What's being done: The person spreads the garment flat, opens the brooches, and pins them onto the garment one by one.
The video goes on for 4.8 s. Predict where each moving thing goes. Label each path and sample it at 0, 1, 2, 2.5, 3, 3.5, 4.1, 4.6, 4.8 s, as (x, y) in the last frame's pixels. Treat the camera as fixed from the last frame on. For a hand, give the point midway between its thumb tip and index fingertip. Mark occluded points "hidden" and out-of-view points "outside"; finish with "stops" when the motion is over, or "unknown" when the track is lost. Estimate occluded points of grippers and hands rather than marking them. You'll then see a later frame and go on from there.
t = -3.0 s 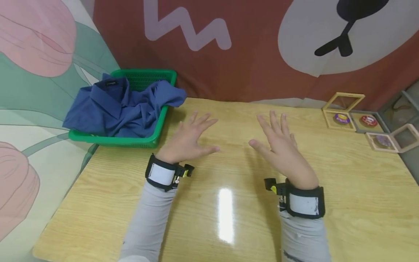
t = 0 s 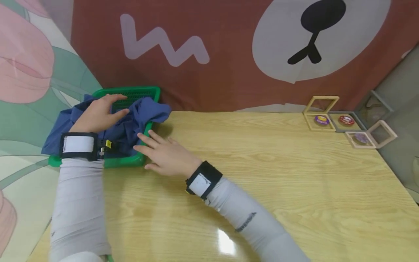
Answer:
blue button-up shirt: (113, 131) (115, 130) (109, 123) (110, 124) (112, 125) (113, 127) (116, 111) (145, 100) (161, 99)
left hand: (131, 104) (131, 117) (133, 133) unknown
right hand: (140, 158) (138, 166) (138, 167) (138, 166) (159, 131) (158, 111) (157, 98) (177, 93) (188, 96)

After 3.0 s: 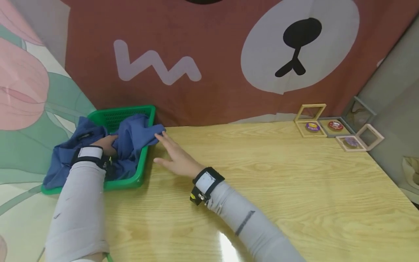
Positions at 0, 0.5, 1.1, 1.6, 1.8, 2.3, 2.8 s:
blue button-up shirt: (108, 144) (111, 146) (115, 131) (141, 120) (156, 119) (173, 93) (211, 67)
right hand: (155, 146) (153, 126) (152, 114) (171, 109) (182, 111) (216, 107) (253, 100)

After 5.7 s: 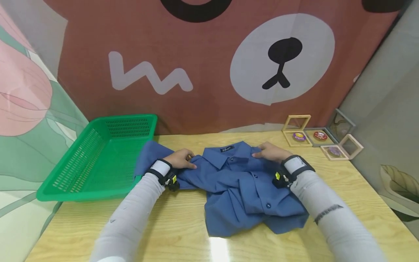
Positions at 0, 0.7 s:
blue button-up shirt: (244, 186) (254, 178)
left hand: (198, 166) (194, 145)
right hand: (256, 157) (284, 132)

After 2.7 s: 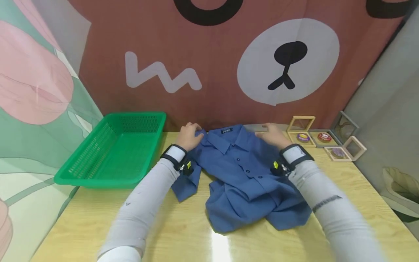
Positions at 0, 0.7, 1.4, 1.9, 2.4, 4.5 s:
blue button-up shirt: hidden (250, 176) (246, 171) (250, 197) (248, 197) (242, 183)

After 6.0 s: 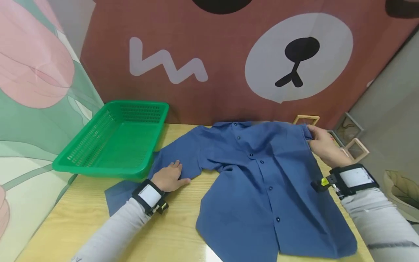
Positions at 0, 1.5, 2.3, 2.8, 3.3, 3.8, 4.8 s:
blue button-up shirt: (262, 180) (258, 189) (244, 187) (243, 180) (249, 176) (254, 178) (233, 179)
left hand: (186, 170) (193, 156) (211, 142) (214, 121) (215, 128) (212, 200) (175, 193)
right hand: (300, 133) (331, 158) (258, 141) (262, 124) (258, 126) (298, 178) (281, 193)

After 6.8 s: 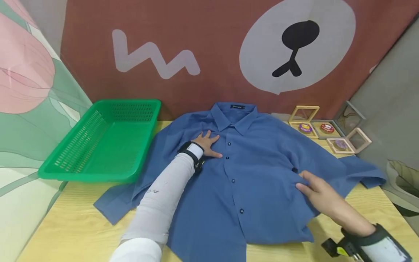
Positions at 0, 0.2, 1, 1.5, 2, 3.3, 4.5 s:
left hand: (222, 145) (223, 144) (221, 165) (217, 189) (214, 186) (120, 197) (104, 194)

